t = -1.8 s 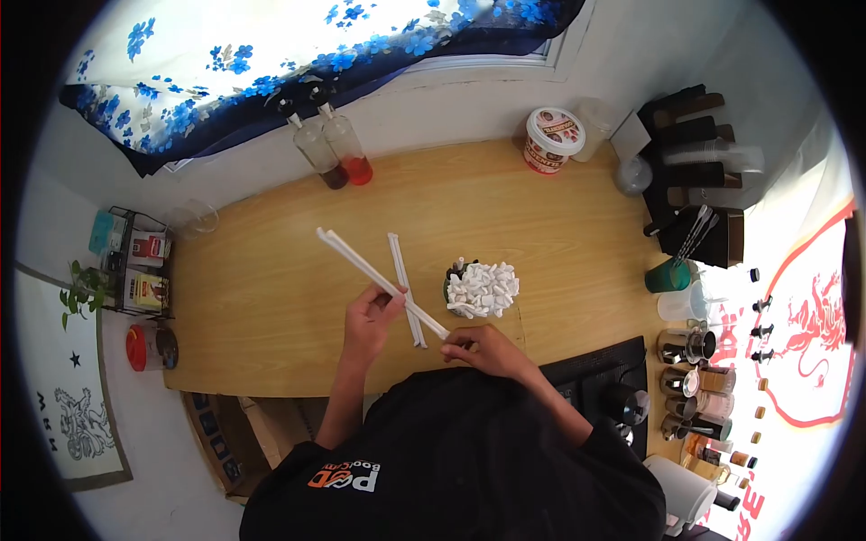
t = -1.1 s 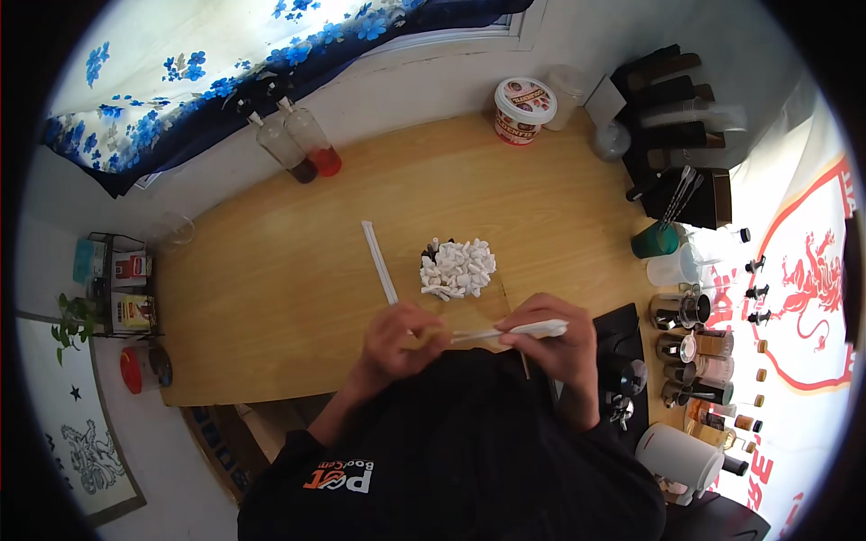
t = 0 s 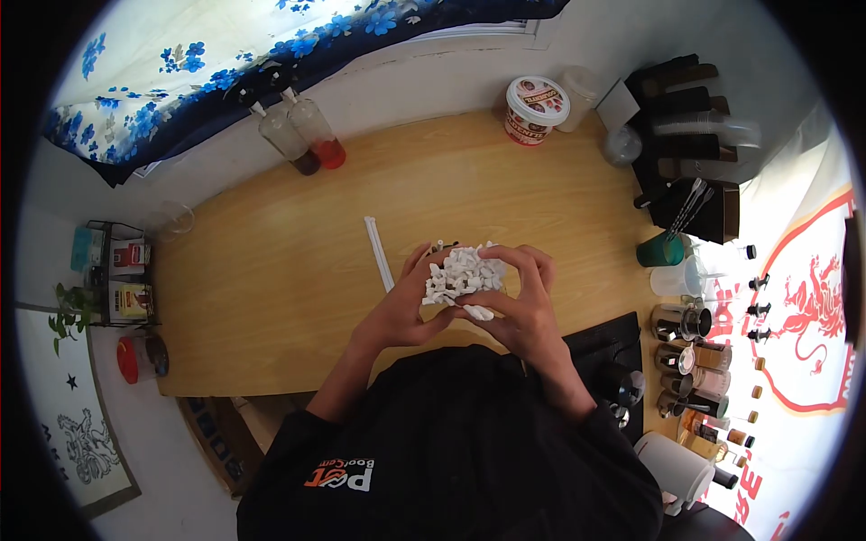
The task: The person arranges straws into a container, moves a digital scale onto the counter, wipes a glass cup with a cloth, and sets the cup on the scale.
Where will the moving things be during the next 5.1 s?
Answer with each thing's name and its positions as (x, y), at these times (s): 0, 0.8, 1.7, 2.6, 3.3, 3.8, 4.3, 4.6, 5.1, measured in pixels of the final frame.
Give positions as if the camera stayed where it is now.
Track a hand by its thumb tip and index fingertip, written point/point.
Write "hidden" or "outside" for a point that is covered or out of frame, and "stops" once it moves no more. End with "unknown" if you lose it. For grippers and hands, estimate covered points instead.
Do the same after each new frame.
left hand: (456, 312)/(465, 264) (468, 314)/(474, 261) (467, 312)/(464, 249) (475, 303)/(459, 247) (393, 288)/(376, 278) (388, 296)/(379, 296) (393, 294)/(380, 296) (397, 297)/(384, 300) (380, 301)/(376, 298)
right hand: (464, 317)/(469, 299) (452, 315)/(450, 294) (457, 321)/(459, 301) (436, 332)/(436, 281) (528, 272)/(520, 273) (524, 266)/(516, 266) (547, 244)/(538, 243) (551, 246)/(542, 245) (558, 252)/(547, 246)

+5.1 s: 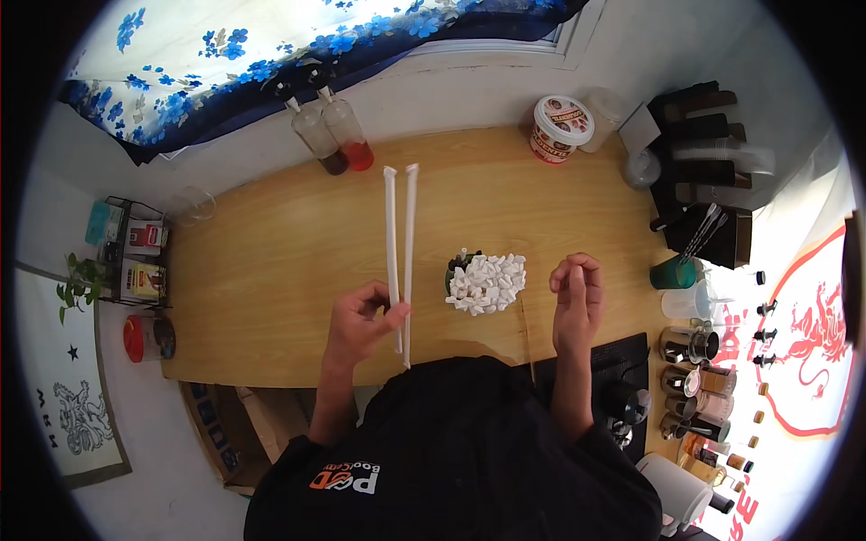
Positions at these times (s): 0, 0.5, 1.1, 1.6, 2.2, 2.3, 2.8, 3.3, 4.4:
pair of white paper-wrapped straws: (401, 266) (525, 337) (541, 336) (511, 331) (501, 305) hidden hidden hidden hidden
left hand: (403, 302)/(398, 299) (480, 375)/(470, 362) (484, 315)/(464, 248) (479, 308)/(496, 262) (476, 304)/(493, 259) (475, 304)/(493, 259) (482, 319)/(496, 257) (507, 312)/(478, 245) (497, 311)/(494, 277)
right hand: (578, 267)/(568, 260) (509, 338)/(505, 322) (530, 343)/(538, 326) (497, 330)/(497, 315) (504, 323)/(501, 313) (501, 319)/(495, 311) (492, 312)/(479, 305) (457, 321)/(504, 245) (472, 322)/(505, 259)

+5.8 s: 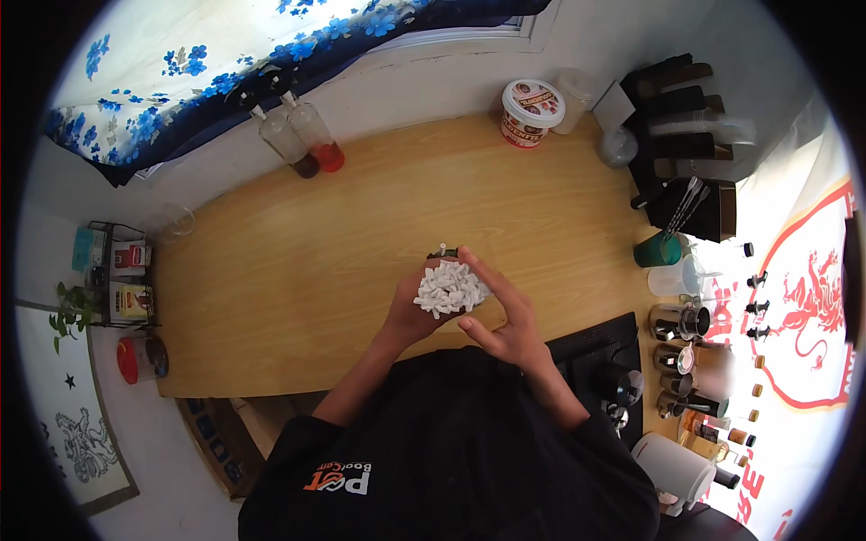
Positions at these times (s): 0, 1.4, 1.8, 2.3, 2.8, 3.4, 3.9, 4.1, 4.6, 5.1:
green cup of wrapped straws: (449, 284) (453, 284) (456, 290) (454, 290) (455, 289) (491, 260) (496, 248) (505, 243) (549, 221) (627, 108)
left hand: (470, 302)/(462, 268) (456, 308)/(450, 269) (462, 311)/(457, 277) (457, 307)/(455, 277) (386, 284)/(402, 244) (446, 305)/(454, 276) (463, 302)/(467, 272) (466, 289)/(469, 261) (491, 241)/(500, 226) (488, 186)/(487, 172)
right hand: (456, 322)/(464, 256) (451, 308)/(462, 250) (449, 320)/(458, 259) (463, 315)/(464, 267) (451, 324)/(485, 272) (492, 290)/(508, 264) (499, 283)/(518, 260) (481, 283)/(523, 252) (520, 237)/(568, 222) (602, 114)/(643, 115)

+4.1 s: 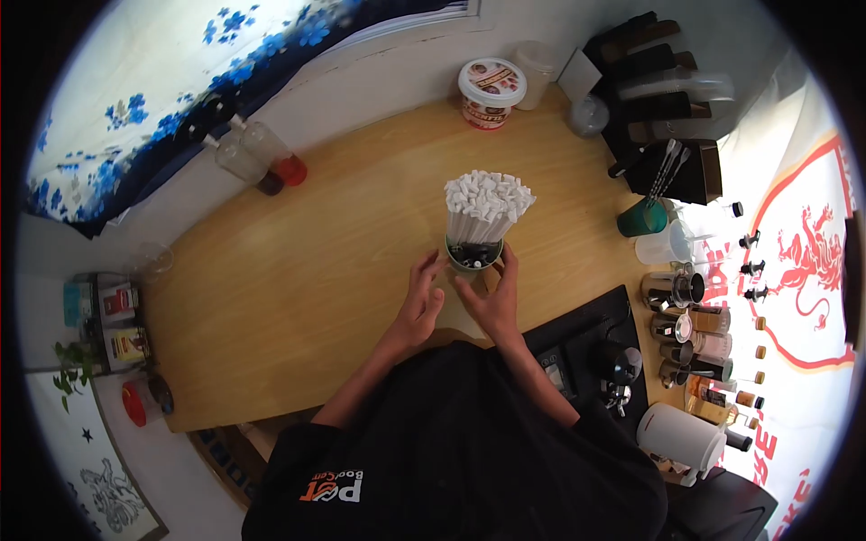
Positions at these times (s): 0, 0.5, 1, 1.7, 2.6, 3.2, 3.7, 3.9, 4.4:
green cup of wrapped straws: (478, 235) (520, 208) (591, 79) (572, 76) stops
left hand: (443, 289)/(444, 259) (461, 237)/(471, 218) (454, 176)/(452, 162) (454, 179)/(454, 167) (458, 180)/(456, 167) (459, 179)/(455, 166) (482, 167)/(475, 139) (495, 154)/(480, 121) (388, 254)/(371, 227)
right hand: (459, 279)/(498, 242) (493, 226)/(542, 203) (566, 84)/(610, 80) (553, 82)/(587, 78) (553, 81)/(589, 79) (557, 108)/(594, 102) (527, 143)/(555, 134) (501, 170)/(526, 153) (465, 223)/(479, 196)

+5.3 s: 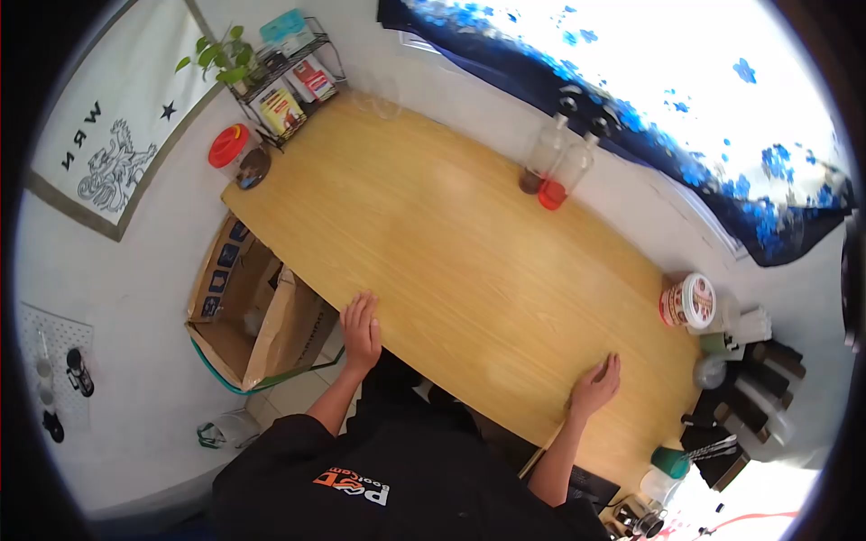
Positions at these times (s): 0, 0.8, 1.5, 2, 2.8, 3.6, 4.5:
left hand: (376, 321)/(374, 298) (264, 345)/(264, 353) (191, 317)/(181, 316) (181, 318)/(177, 315) (185, 317)/(177, 316) (184, 315)/(177, 323) (463, 432)/(465, 429)
right hand: (601, 365)/(613, 355) (337, 283)/(331, 277) (274, 282)/(279, 279) (333, 295)/(339, 297) (286, 286)/(294, 286) (257, 316)/(266, 321) (492, 462)/(490, 458)

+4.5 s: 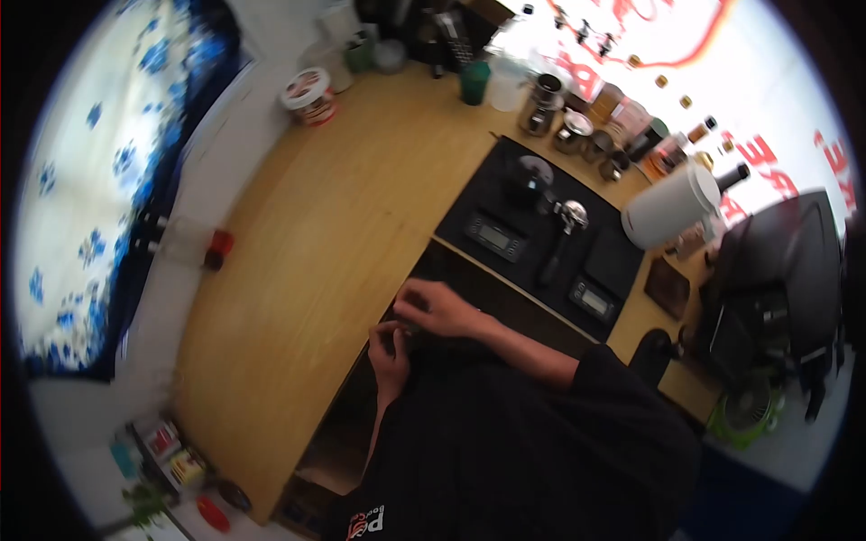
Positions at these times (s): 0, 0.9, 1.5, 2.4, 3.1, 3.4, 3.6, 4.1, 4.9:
black gooseneck kettle: (528, 180) (540, 185) (635, 255) stops
black digital scale: (505, 216) (505, 216) (505, 216) (508, 212) (506, 226) (449, 265) (413, 300) (335, 337) (300, 314)
left hand: (395, 329)/(394, 326) (515, 162)/(522, 151) (619, 235)/(622, 217) (500, 207)/(479, 190) (492, 211)/(482, 217) (416, 263)/(426, 264) (381, 319)/(391, 311) (328, 363)/(311, 357) (297, 334)/(272, 333)
right hand: (398, 306)/(403, 306) (559, 203)/(556, 212) (649, 274)/(642, 282) (515, 246)/(538, 235) (528, 254)/(532, 252) (479, 274)/(478, 271) (441, 295)/(436, 293) (347, 331)/(348, 317) (309, 312)/(302, 291)

